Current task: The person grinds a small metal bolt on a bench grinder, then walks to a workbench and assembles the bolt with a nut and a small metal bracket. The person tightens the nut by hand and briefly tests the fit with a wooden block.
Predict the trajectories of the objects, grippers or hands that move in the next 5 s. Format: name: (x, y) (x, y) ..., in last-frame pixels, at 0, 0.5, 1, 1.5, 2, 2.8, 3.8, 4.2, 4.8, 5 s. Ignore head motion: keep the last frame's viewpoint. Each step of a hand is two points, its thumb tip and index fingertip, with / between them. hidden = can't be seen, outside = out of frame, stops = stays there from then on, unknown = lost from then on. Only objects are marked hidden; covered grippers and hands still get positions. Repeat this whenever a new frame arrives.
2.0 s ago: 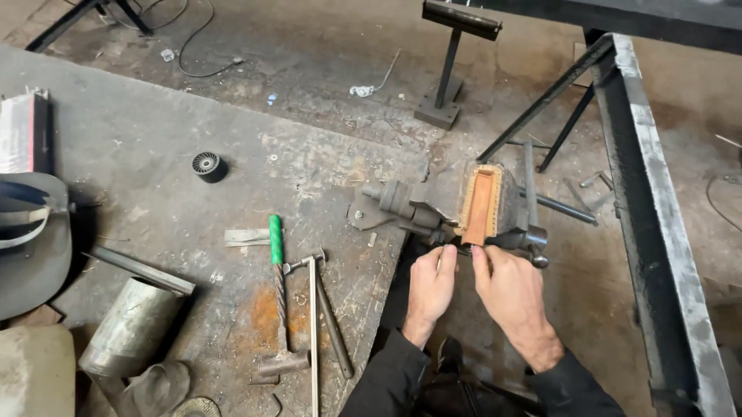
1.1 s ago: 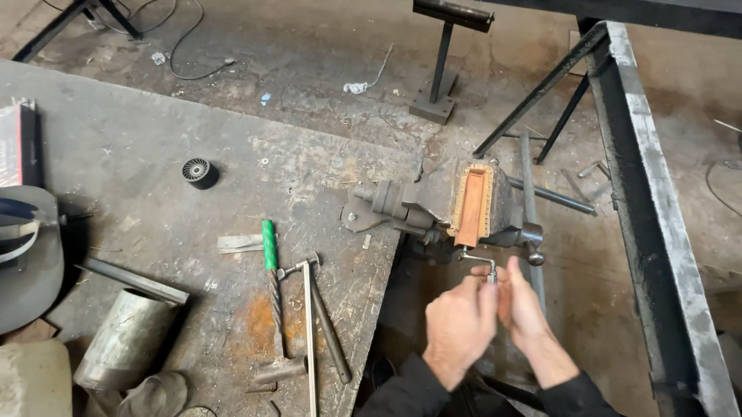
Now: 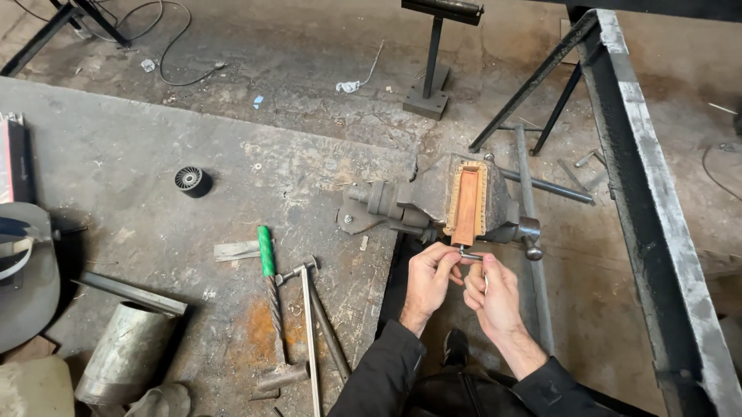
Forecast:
reddish wooden block: (466, 208) (466, 208) (466, 208) (466, 208) (466, 208) (466, 208) (466, 208) (466, 208) (543, 319) (523, 349)
bent metal crank bracket: (474, 257) (481, 263) (483, 260) (483, 258) (484, 261) (477, 265) (472, 258) (475, 256) outside outside
steel vise handle: (532, 248) (532, 248) (532, 248) (532, 248) (532, 248) (532, 248) (595, 163) (531, 316) hidden hidden
left hand: (456, 249)/(465, 255) (448, 254)/(456, 251) (457, 255)/(464, 251) (458, 254)/(468, 252) (459, 256)/(465, 254) (493, 290)/(480, 285) (494, 260)/(490, 278) (494, 260)/(486, 280) outside outside
right hand: (488, 255)/(464, 258) (499, 247)/(462, 261) (472, 249)/(459, 267) (461, 247)/(465, 265) (506, 245)/(469, 264) (534, 200)/(518, 217) (592, 117)/(588, 127) outside/(558, 396) (576, 271)/(538, 222) (533, 332)/(501, 326)

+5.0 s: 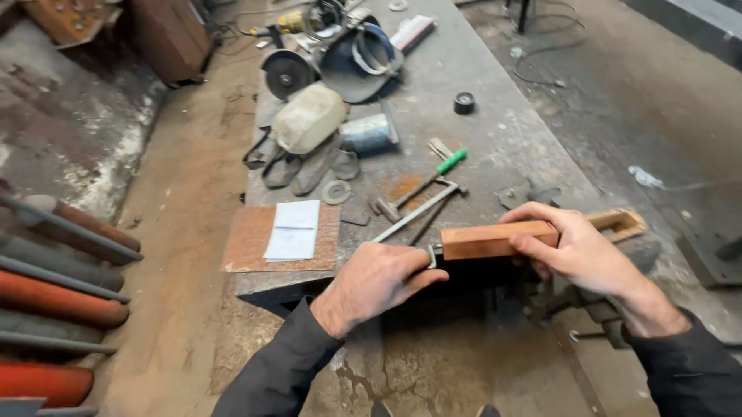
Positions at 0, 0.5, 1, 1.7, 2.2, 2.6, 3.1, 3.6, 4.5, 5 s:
reddish wooden block: (501, 240) (429, 198) (427, 179) (430, 188) (431, 215) (412, 253) (428, 268) (458, 198) (327, 268) (182, 285)
bent metal crank bracket: (431, 256) (330, 239) (328, 218) (340, 224) (332, 222) (328, 237) (340, 235) (354, 230) (198, 314) (33, 319)
left hand: (440, 276)/(408, 277) (309, 253)/(318, 247) (309, 232)/(319, 225) (320, 239)/(328, 227) (311, 229)/(318, 221) (317, 235)/(322, 225) (318, 236)/(321, 225) (333, 252)/(334, 235) (202, 324)/(197, 316) (41, 320)/(33, 312)
right hand: (516, 243)/(506, 231) (432, 214)/(425, 191) (432, 184)/(424, 171) (430, 181)/(427, 186) (440, 238)/(434, 212) (415, 277)/(396, 235) (432, 291)/(400, 239) (476, 170)/(470, 195) (327, 285)/(313, 259) (169, 311)/(160, 289)

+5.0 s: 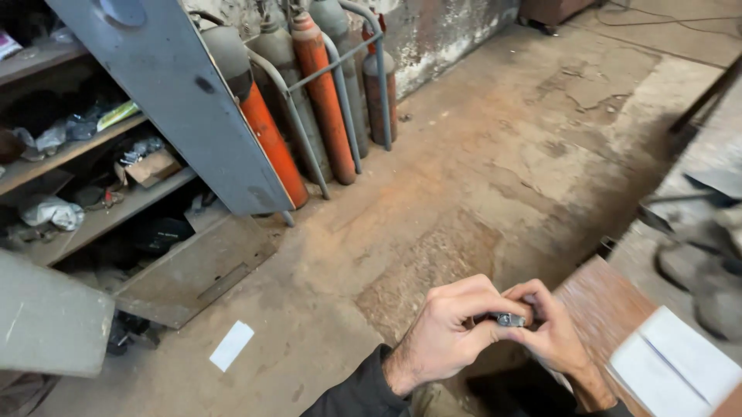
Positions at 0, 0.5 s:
reddish wooden block: (527, 315) (481, 190)
bent metal crank bracket: (508, 320) (461, 138)
left hand: (512, 329)/(520, 318) (454, 135)/(457, 128)
right hand: (502, 333)/(509, 299) (498, 180)/(469, 185)

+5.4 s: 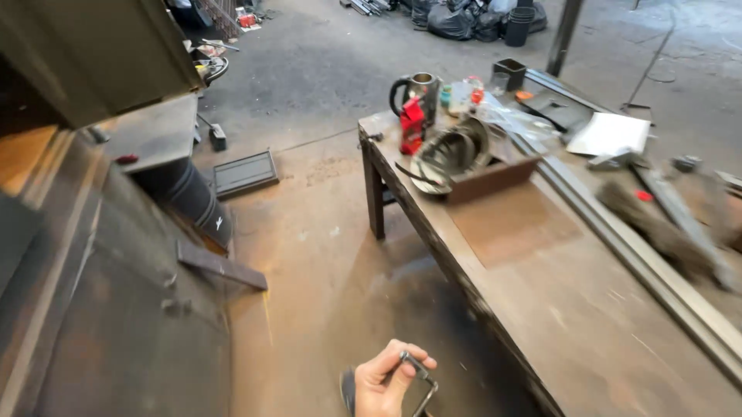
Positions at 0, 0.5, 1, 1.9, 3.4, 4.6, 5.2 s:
reddish wooden block: hidden (352, 210) (330, 97) (353, 31) outside outside outside
bent metal crank bracket: (427, 379) (303, 118) (290, 28) outside outside outside outside
left hand: (416, 365)/(425, 360) (304, 117)/(305, 115) (290, 31)/(288, 26) outside outside outside outside

